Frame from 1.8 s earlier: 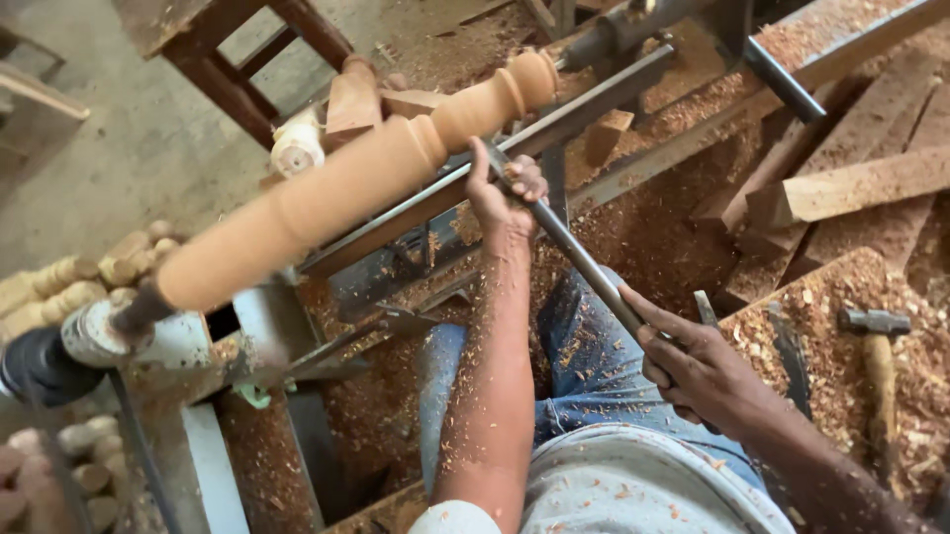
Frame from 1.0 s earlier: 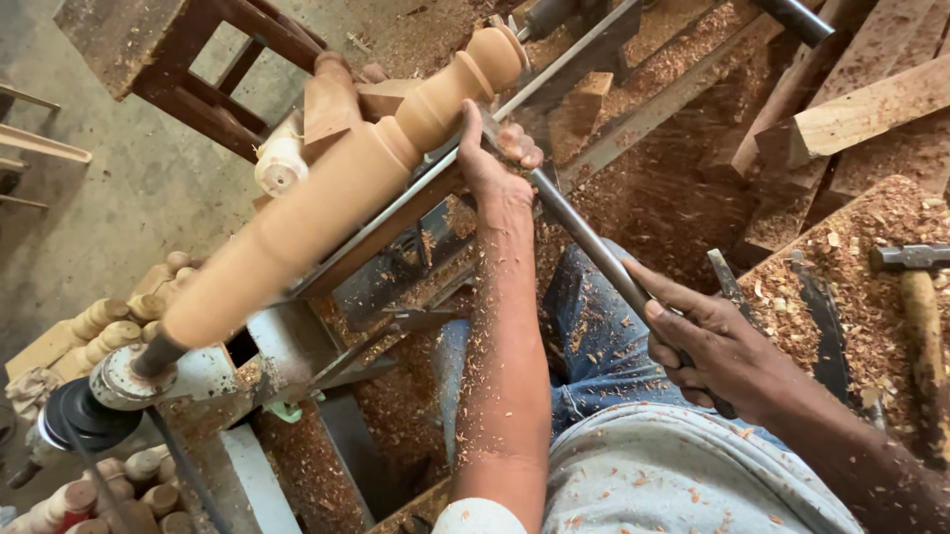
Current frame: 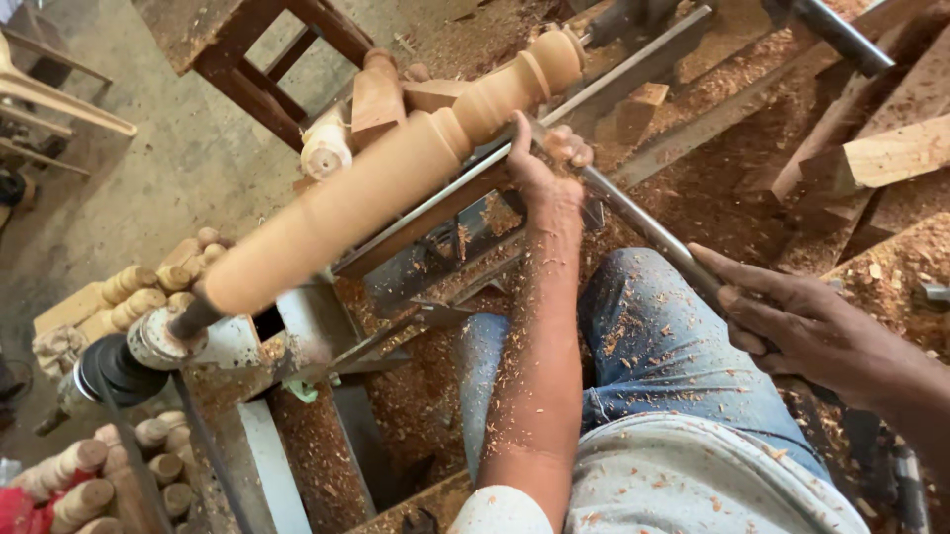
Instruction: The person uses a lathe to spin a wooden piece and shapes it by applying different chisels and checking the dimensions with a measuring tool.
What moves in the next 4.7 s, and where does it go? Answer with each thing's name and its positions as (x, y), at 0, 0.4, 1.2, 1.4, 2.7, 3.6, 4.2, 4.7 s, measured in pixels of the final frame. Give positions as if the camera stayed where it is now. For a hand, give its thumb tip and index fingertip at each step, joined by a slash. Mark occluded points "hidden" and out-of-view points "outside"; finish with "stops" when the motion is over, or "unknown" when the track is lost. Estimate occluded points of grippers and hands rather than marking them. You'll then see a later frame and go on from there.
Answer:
long steel turning gouge: (656, 237) (654, 267) (787, 310) (818, 333) (764, 289) stops
wide flat chisel with black handle: hidden hidden outside outside (529, 170) (514, 125) (493, 132) (507, 131)
left hand: (510, 114)/(545, 131) (502, 140)/(536, 147) (544, 165)/(527, 174) (545, 163)/(530, 169) (510, 122)/(544, 129) (516, 109)/(537, 113) (522, 111)/(541, 113) (527, 108)/(535, 102)
right hand: (722, 300)/(710, 257) (707, 326)/(691, 284) (802, 368)/(801, 350) (833, 399)/(841, 411) (560, 191)/(553, 147) (572, 137)/(554, 114) (570, 144)/(552, 118) (573, 149)/(558, 119)

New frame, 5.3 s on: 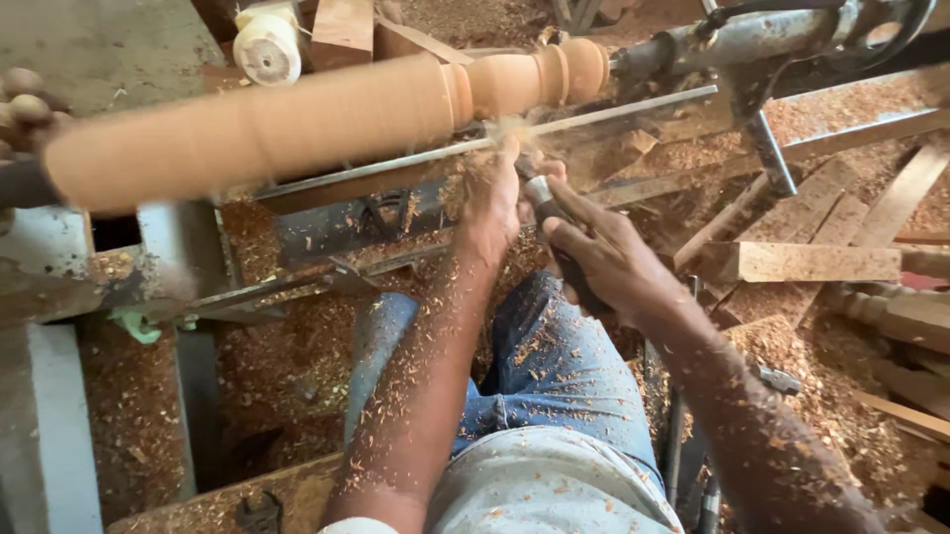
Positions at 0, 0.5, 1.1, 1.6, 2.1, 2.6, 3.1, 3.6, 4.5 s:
wide flat chisel with black handle: (548, 211) (499, 221) (468, 223) (483, 225) (520, 218) (561, 208) (568, 201) (526, 223) (495, 227)
left hand: (515, 137)/(532, 147) (490, 147)/(509, 165) (478, 153)/(495, 169) (484, 149)/(496, 167) (501, 150)/(518, 166) (526, 148)/(544, 160) (532, 143)/(547, 155) (496, 155)/(514, 163) (470, 152)/(482, 149)
right hand: (550, 227)/(551, 184) (481, 246)/(501, 195) (435, 247)/(474, 209) (458, 246)/(485, 197) (531, 238)/(533, 190) (584, 222)/(565, 174) (593, 215)/(570, 170) (541, 243)/(535, 196) (493, 248)/(499, 199)

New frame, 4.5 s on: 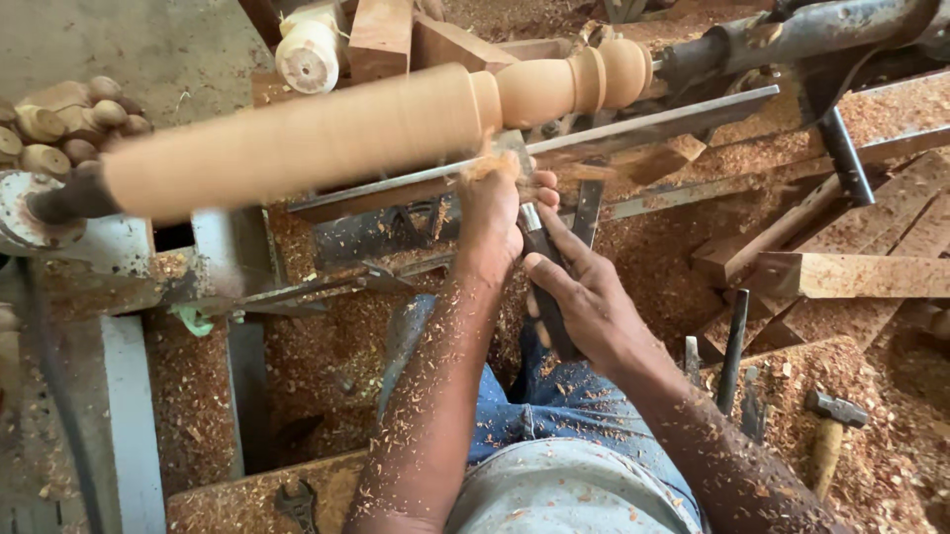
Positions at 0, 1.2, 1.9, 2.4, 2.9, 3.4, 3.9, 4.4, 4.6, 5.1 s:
wide flat chisel with black handle: (534, 233) (575, 196) (572, 153) (572, 179) (542, 221) (644, 226) (675, 202) (669, 202) stops
left hand: (511, 152)/(523, 148) (497, 164)/(516, 168) (489, 160)/(508, 166) (489, 162)/(508, 167) (482, 171)/(496, 176) (596, 152)/(611, 168) (629, 121)/(660, 132) (625, 121)/(649, 134) stops
right hand: (531, 263)/(539, 207) (592, 220)/(570, 170) (602, 164)/(571, 140) (593, 201)/(568, 157) (551, 254)/(549, 196) (648, 260)/(654, 202) (698, 205)/(682, 158) (696, 206)/(681, 159) (694, 207)/(684, 161) (691, 213)/(679, 164)

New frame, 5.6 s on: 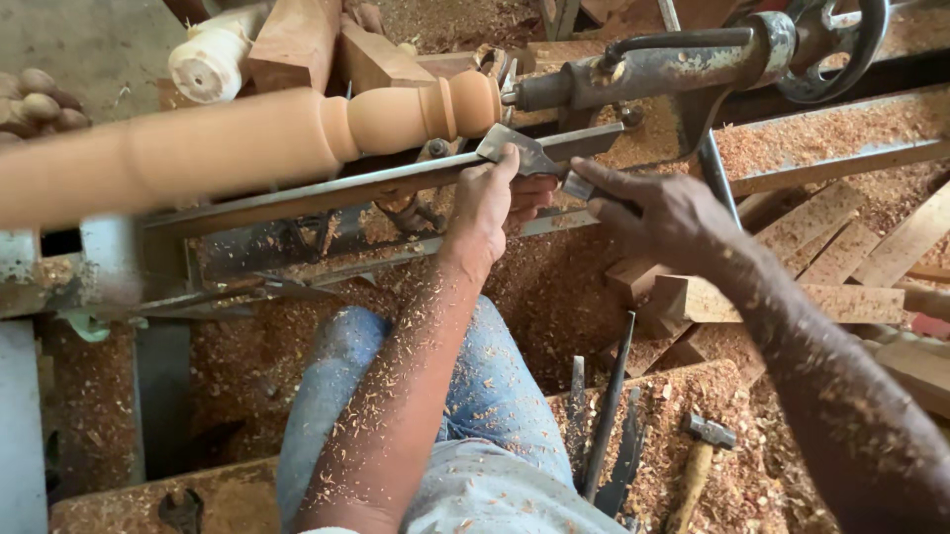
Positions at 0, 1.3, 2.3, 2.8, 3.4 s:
wide flat chisel with black handle: (585, 188) (579, 182) (561, 212) (572, 191) (544, 219)
left hand: (511, 147)/(532, 161) (508, 144)/(524, 159) (504, 149)/(515, 163) stops
right hand: (598, 210)/(581, 167) (589, 199)/(579, 160) (556, 233)/(559, 184) (576, 215)/(564, 165) (539, 252)/(554, 199)

